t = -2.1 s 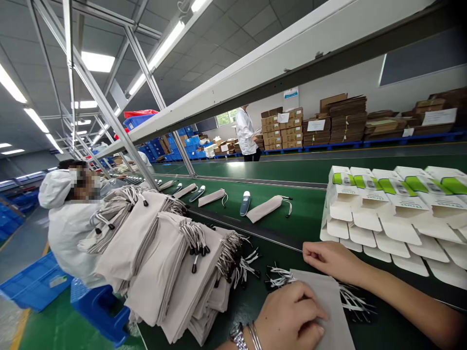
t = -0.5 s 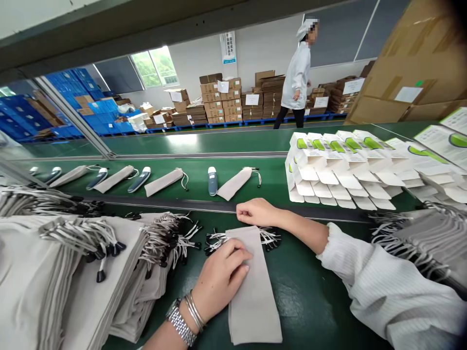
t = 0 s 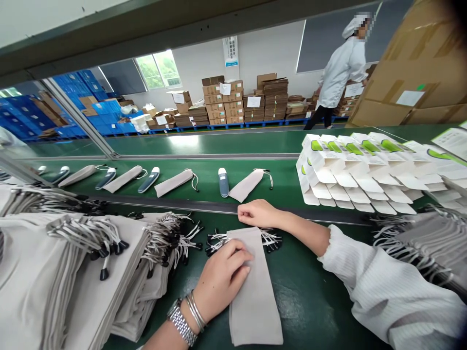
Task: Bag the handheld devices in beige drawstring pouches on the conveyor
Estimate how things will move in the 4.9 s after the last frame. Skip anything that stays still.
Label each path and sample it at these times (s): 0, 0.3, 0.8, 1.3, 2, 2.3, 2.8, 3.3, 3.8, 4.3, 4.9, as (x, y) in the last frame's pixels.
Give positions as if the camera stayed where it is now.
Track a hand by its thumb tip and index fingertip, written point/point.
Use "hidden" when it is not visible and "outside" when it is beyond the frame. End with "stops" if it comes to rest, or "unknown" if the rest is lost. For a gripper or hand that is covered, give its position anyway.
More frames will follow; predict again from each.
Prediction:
blue and white handheld device: (223, 182) (223, 182) (239, 183) (251, 182) hidden hidden hidden hidden hidden hidden hidden
blue and white handheld device: (149, 180) (149, 180) (149, 180) (149, 180) (149, 180) (149, 180) (149, 180) (149, 180) (193, 186) hidden hidden
beige drawstring pouch: (254, 288) (254, 288) (254, 292) (260, 305) hidden (267, 221) (276, 197) (366, 187) stops
beige drawstring pouch: hidden hidden hidden hidden (249, 287) (249, 287) (249, 287) (247, 291) (243, 286) (240, 298) (240, 271)
left hand: (243, 267)/(255, 263) (243, 267)/(255, 262) (231, 242)/(238, 233) (235, 245)/(238, 253) (177, 230)/(174, 237) (225, 245)/(225, 233) (227, 244)/(235, 233) (224, 243)/(230, 249) (225, 254)/(229, 254) (226, 250)/(222, 256) (168, 233)/(176, 235)
right hand: (244, 218)/(243, 221) (244, 218)/(243, 221) (235, 184)/(241, 175) (244, 181)/(245, 175) (259, 201)/(257, 201) (294, 145)/(295, 147) (263, 181)/(253, 167) (257, 177)/(249, 169) (205, 190)/(212, 178) (230, 212)/(226, 180) (288, 207)/(277, 201)

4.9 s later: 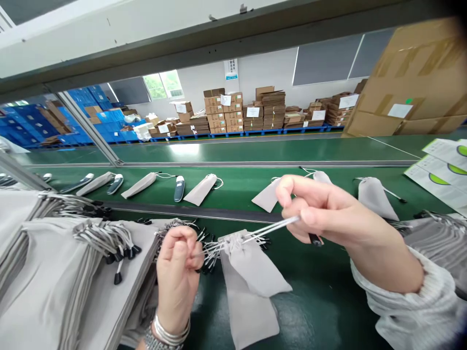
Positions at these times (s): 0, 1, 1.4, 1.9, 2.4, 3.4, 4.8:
blue and white handheld device: (180, 189) (180, 189) (180, 189) (206, 191) (225, 198) hidden hidden
beige drawstring pouch: (257, 267) (282, 189) stops
beige drawstring pouch: (248, 309) (248, 309) (248, 309) (236, 292) (237, 297) (279, 200) (308, 189)
left hand: (183, 237)/(189, 239) (238, 269)/(250, 257) (236, 257)/(238, 233) (227, 250)/(231, 258) (234, 256)/(229, 261) (236, 261)/(242, 253) unknown
right hand: (298, 210)/(286, 205) (258, 200)/(250, 197) (251, 206)/(244, 205) (204, 198)/(209, 186) (228, 189)/(232, 181) (259, 139)/(258, 129) (241, 214)/(236, 216)

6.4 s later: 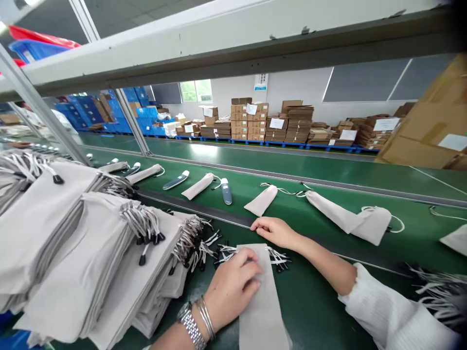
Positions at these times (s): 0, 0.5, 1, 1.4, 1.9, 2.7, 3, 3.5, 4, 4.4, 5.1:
blue and white handheld device: (226, 192) (234, 193) (257, 200) (268, 217) (251, 236) hidden hidden hidden hidden hidden hidden
blue and white handheld device: (176, 180) (176, 180) (176, 180) (176, 180) (176, 180) (176, 180) (176, 180) (176, 180) (233, 195) (251, 205) hidden
beige drawstring pouch: (261, 301) (261, 301) (259, 306) (264, 308) (254, 307) (315, 219) (299, 205) (417, 218) stops
beige drawstring pouch: hidden hidden hidden hidden hidden (248, 302) (248, 302) (249, 305) (250, 291) (249, 269) (310, 282)
left hand: (251, 278)/(263, 273) (243, 254)/(247, 252) (240, 252)/(242, 256) (241, 251)/(242, 258) (246, 255)/(241, 261) (238, 251)/(242, 241) (242, 257)/(248, 248) (240, 252)/(241, 260) (240, 264)/(245, 273) (248, 263)/(240, 265) (209, 236)/(205, 239)
right hand: (259, 230)/(253, 231) (232, 194)/(238, 187) (252, 195)/(256, 191) (261, 212)/(272, 194) (256, 222)/(251, 216) (323, 178)/(327, 166) (289, 194)/(285, 177) (264, 217)/(255, 217) (229, 195)/(240, 181) (247, 191)/(251, 190) (338, 217)/(324, 212)

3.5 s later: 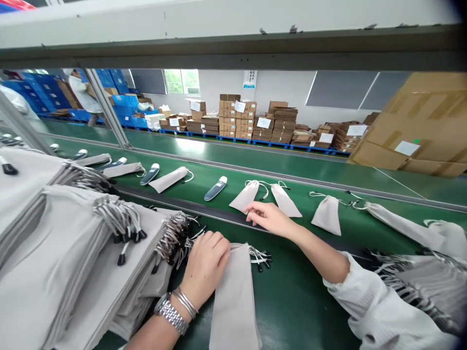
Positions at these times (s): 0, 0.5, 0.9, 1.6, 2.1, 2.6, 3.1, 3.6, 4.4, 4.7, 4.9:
blue and white handheld device: (215, 189) (221, 192) (239, 202) hidden hidden hidden hidden hidden hidden hidden hidden
beige drawstring pouch: (234, 299) (235, 285) (234, 264) (292, 270) (325, 201) (324, 210) stops
left hand: (226, 249)/(227, 256) (226, 260)/(230, 268) (234, 258)/(226, 261) (195, 232)/(190, 236) (234, 261)/(242, 244) (240, 270)/(247, 250) (240, 279)/(249, 254) (242, 284)/(249, 256) (244, 286)/(249, 257) (245, 279)/(242, 249) (234, 264)/(236, 254)
right hand: (250, 214)/(242, 214) (216, 193)/(227, 179) (234, 189)/(238, 187) (318, 209)/(306, 206) (290, 178)/(286, 162) (249, 222)/(242, 220) (248, 227)/(241, 223) stops

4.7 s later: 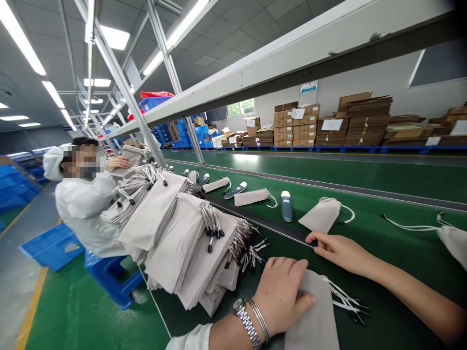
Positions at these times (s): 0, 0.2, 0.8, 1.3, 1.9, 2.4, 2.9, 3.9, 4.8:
blue and white handheld device: (287, 206) (287, 206) (315, 207) (374, 254) hidden hidden hidden hidden hidden
blue and white handheld device: (236, 191) (236, 191) (236, 191) (236, 191) (236, 191) (236, 191) (236, 191) (306, 205) (343, 230)
beige drawstring pouch: (312, 316) (311, 319) (327, 327) (322, 328) (423, 292) hidden hidden hidden hidden
beige drawstring pouch: hidden hidden hidden (368, 319) (368, 319) (368, 319) (368, 319) (351, 328) (362, 328)
left hand: (318, 303)/(313, 268) (303, 281)/(305, 271) (302, 266)/(296, 271) (305, 267)/(298, 267) (290, 248)/(290, 248) (307, 294)/(323, 293) (311, 292)/(325, 288) (295, 274)/(296, 268) (294, 262)/(296, 269)
right hand: (316, 248)/(309, 244) (315, 245)/(308, 242) (300, 209)/(306, 203) (309, 233)/(302, 239) (460, 197)/(440, 188) (357, 201)/(348, 182) (329, 231)/(316, 228) (295, 206)/(303, 194) (323, 221)/(334, 198)

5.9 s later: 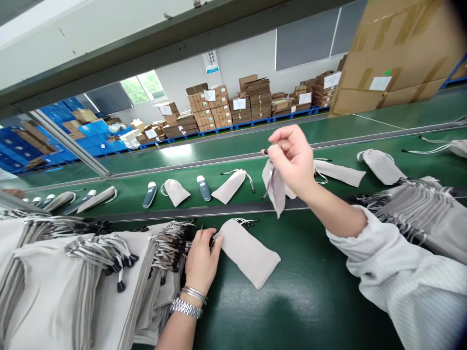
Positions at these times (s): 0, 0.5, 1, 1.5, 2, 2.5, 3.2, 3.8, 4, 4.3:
blue and white handheld device: (204, 189) (204, 189) (219, 186) (223, 200) hidden hidden hidden hidden hidden hidden
beige drawstring pouch: (275, 187) (238, 188) (251, 182) stops
beige drawstring pouch: (248, 253) (248, 258) (251, 268) (243, 278) (242, 262) (273, 189) (273, 188) (283, 175) (292, 179) (292, 179)
beige drawstring pouch: hidden hidden hidden hidden (259, 261) (259, 261) (253, 273) (252, 272) (251, 274) (247, 269)
left hand: (220, 237)/(219, 233) (219, 244)/(218, 240) (216, 242)/(221, 245) (224, 243)/(219, 248) (186, 232)/(184, 239) (238, 254)/(240, 256) (240, 260)/(237, 271) (241, 261)/(236, 273) (240, 262)/(238, 274) (232, 252)/(224, 255)
right hand: (269, 147)/(268, 140) (243, 185)/(238, 180) (217, 191)/(222, 181) (221, 193)/(224, 180) (245, 204)/(242, 202) (254, 165)/(250, 143) (238, 244)/(232, 234) (264, 184)/(261, 181) (236, 226)/(233, 221) (242, 242)/(240, 238)

